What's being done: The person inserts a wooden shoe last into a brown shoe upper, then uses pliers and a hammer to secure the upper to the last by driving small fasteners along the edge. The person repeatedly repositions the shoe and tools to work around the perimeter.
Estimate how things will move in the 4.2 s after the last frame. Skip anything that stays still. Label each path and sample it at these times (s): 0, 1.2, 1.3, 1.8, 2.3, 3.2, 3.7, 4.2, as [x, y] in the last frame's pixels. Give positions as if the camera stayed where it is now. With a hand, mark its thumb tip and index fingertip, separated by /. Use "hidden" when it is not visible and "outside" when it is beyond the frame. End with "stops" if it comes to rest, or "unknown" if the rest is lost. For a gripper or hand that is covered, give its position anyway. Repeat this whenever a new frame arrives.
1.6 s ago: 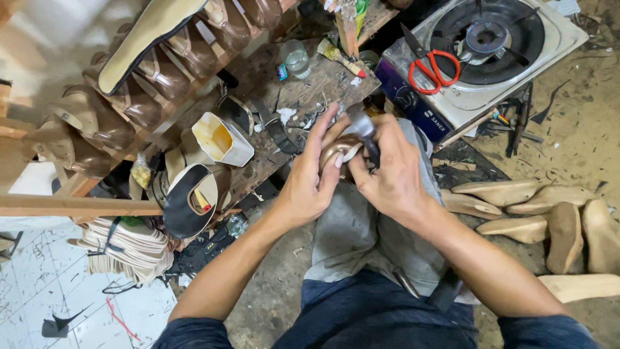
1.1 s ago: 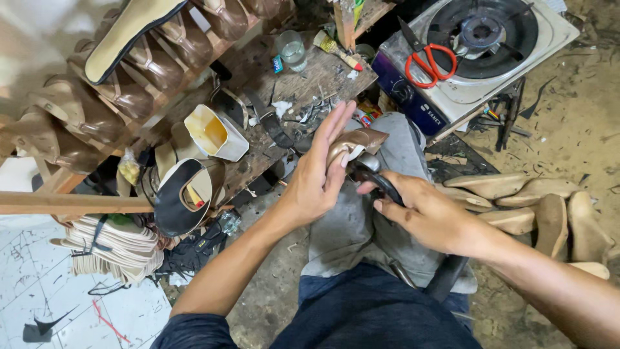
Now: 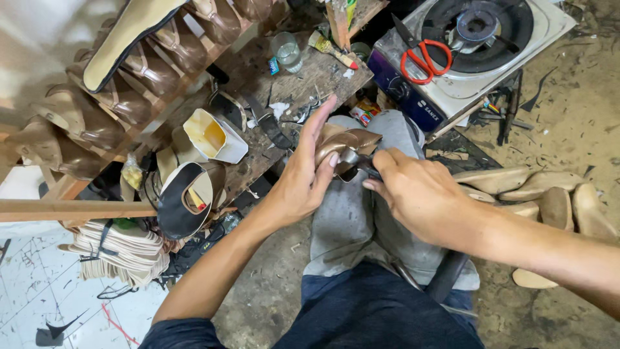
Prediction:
brown shoe upper on wooden last: [345, 144] [341, 144] [336, 144] [323, 146] [339, 148] stops
black-handled metal pliers: [370, 169] [366, 188] [375, 168] [347, 152] [364, 191] [358, 185] stops
left hand: [332, 159]/[327, 106] [318, 147]/[309, 95] [321, 149]/[309, 97] [330, 157]/[323, 105] [330, 162]/[320, 115] [325, 163]/[317, 120] [322, 165]/[314, 124] [319, 168]/[315, 137]
right hand: [376, 187]/[384, 173] [361, 200]/[364, 185] [355, 186]/[365, 171] [346, 157]/[356, 142] [358, 213]/[340, 200] [353, 197]/[367, 186] [352, 199]/[364, 190] [348, 200]/[356, 186]

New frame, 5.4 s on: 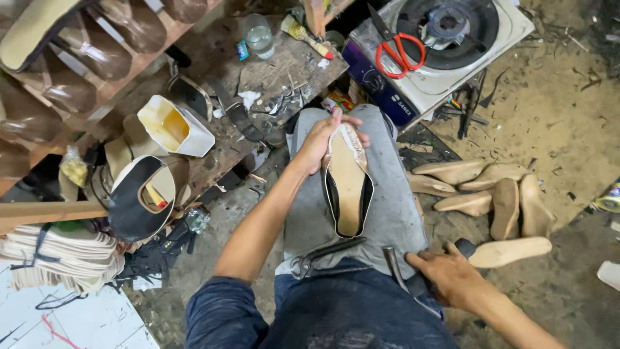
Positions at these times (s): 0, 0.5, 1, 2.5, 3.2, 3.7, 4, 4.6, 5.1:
brown shoe upper on wooden last: [348, 177] [350, 178] [348, 181] [353, 187] [354, 190] [330, 128] [328, 130] [306, 128] [299, 125]
cobbler's hammer with black handle: [426, 279] [518, 265] [380, 185] [388, 166] [425, 145] [462, 111] [421, 110] [396, 110] [401, 105]
left hand: [337, 110]/[360, 124] [329, 108]/[361, 131] [328, 111]/[356, 130] [325, 114]/[356, 128] [355, 154]/[350, 137] [341, 129]/[334, 95] [334, 135]/[324, 101] [311, 121]/[303, 94] [298, 116]/[287, 88]
right hand: [436, 286]/[406, 256] [522, 282]/[485, 227] [372, 194]/[380, 192] [377, 180]/[381, 181] [409, 169]/[417, 169] [439, 142]/[441, 111] [405, 145]/[404, 104] [394, 133]/[384, 138] [398, 124]/[384, 132]

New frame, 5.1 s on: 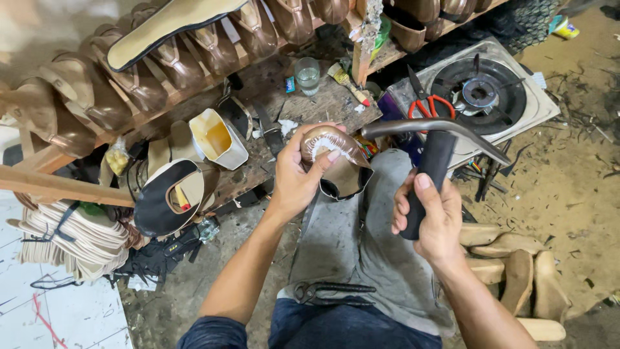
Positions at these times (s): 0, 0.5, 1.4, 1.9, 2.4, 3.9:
brown shoe upper on wooden last: [337, 161] [332, 155] [415, 173] [389, 193] [362, 219] [384, 242]
black-handled metal pliers: [331, 293] [331, 293] [331, 293] [331, 293] [331, 293] [440, 270]
cobbler's hammer with black handle: [434, 161] [414, 190] [414, 311] stops
left hand: [338, 153]/[333, 128] [329, 141]/[320, 116] [347, 152]/[369, 134] [355, 197]/[368, 199] [375, 208]/[371, 160] [390, 244]/[396, 203]
right hand: [427, 177]/[413, 182] [401, 208]/[397, 213] [414, 251]/[448, 215] [388, 282]/[400, 252] [392, 208]/[396, 195] [422, 259]/[407, 259]

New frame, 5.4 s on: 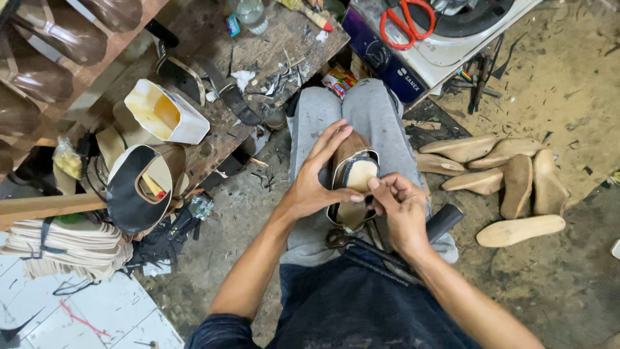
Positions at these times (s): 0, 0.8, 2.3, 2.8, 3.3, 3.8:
brown shoe upper on wooden last: [355, 179] [359, 177] [352, 156] [307, 108] [337, 114] [345, 106]
left hand: [360, 203]/[351, 129] [362, 185]/[360, 144] [386, 181]/[374, 131] [334, 124]/[317, 75] [308, 113]/[280, 102] [320, 125]/[305, 102]
right hand: [373, 183]/[374, 193] [360, 180]/[380, 147] [377, 191]/[393, 176] [349, 136]/[348, 90] [341, 136]/[342, 93] [345, 148]/[341, 119]

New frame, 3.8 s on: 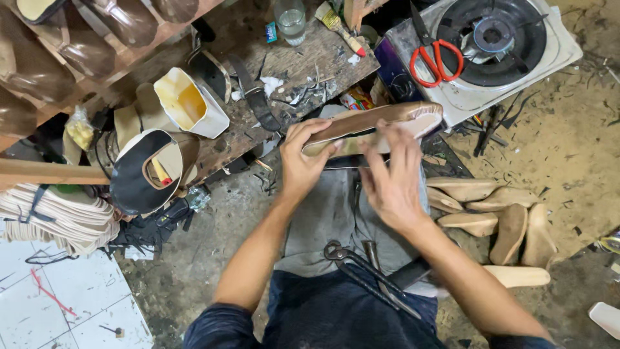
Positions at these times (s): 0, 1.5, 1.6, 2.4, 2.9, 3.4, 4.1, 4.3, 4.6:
brown shoe upper on wooden last: [368, 133] [371, 134] [370, 133] [372, 134] [368, 128] [369, 133] [379, 128] stops
black-handled metal pliers: [364, 273] [371, 188] [363, 188] [359, 179] [400, 173] [386, 176] [424, 166] [417, 165] [426, 160]
left hand: [340, 145]/[330, 121] [335, 162]/[346, 133] [334, 161]/[346, 132] [338, 165]/[345, 127] [346, 152]/[347, 118] [347, 157]/[346, 122] [363, 149]/[367, 107] [361, 150]/[365, 108] [368, 142]/[372, 104]
right hand: [360, 172]/[363, 145] [363, 197]/[368, 190] [355, 196]/[364, 189] [352, 182]/[366, 180] [398, 194]/[395, 174] [381, 186]/[390, 177] [413, 185]/[412, 166] [413, 174]/[410, 161] [409, 174]/[409, 163]

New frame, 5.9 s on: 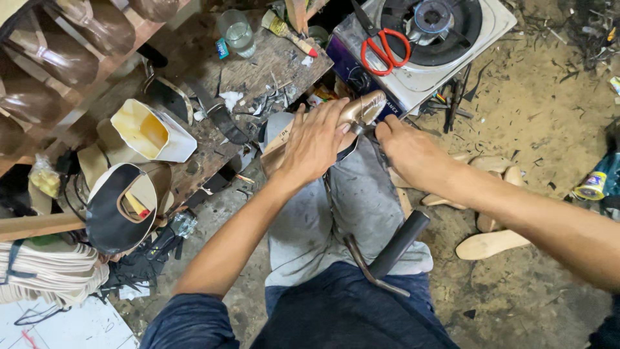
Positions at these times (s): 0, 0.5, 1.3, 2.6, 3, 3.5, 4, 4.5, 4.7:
brown shoe upper on wooden last: [334, 128] [338, 130] [344, 137] [335, 140] [334, 139] [336, 134] stops
black-handled metal pliers: [380, 131] [389, 138] [332, 258] stops
cobbler's hammer with black handle: [393, 249] [393, 249] [402, 278] [415, 156] [383, 168] [442, 197] [364, 160] [368, 189] [346, 177]
left hand: [345, 129]/[345, 94] [352, 130]/[353, 105] [339, 166]/[339, 113] [332, 152]/[340, 116] [337, 152]/[340, 116] [299, 151]/[292, 119] [297, 149]/[291, 115] [296, 148]/[289, 113] [297, 151]/[288, 118]
right hand: [389, 147]/[390, 137] [389, 154]/[391, 143] [432, 285]/[395, 259] [389, 160]/[389, 169] [366, 174]/[372, 167] [394, 187]/[393, 179] [349, 176]/[354, 176] [336, 186]/[341, 174] [340, 194]/[345, 184]

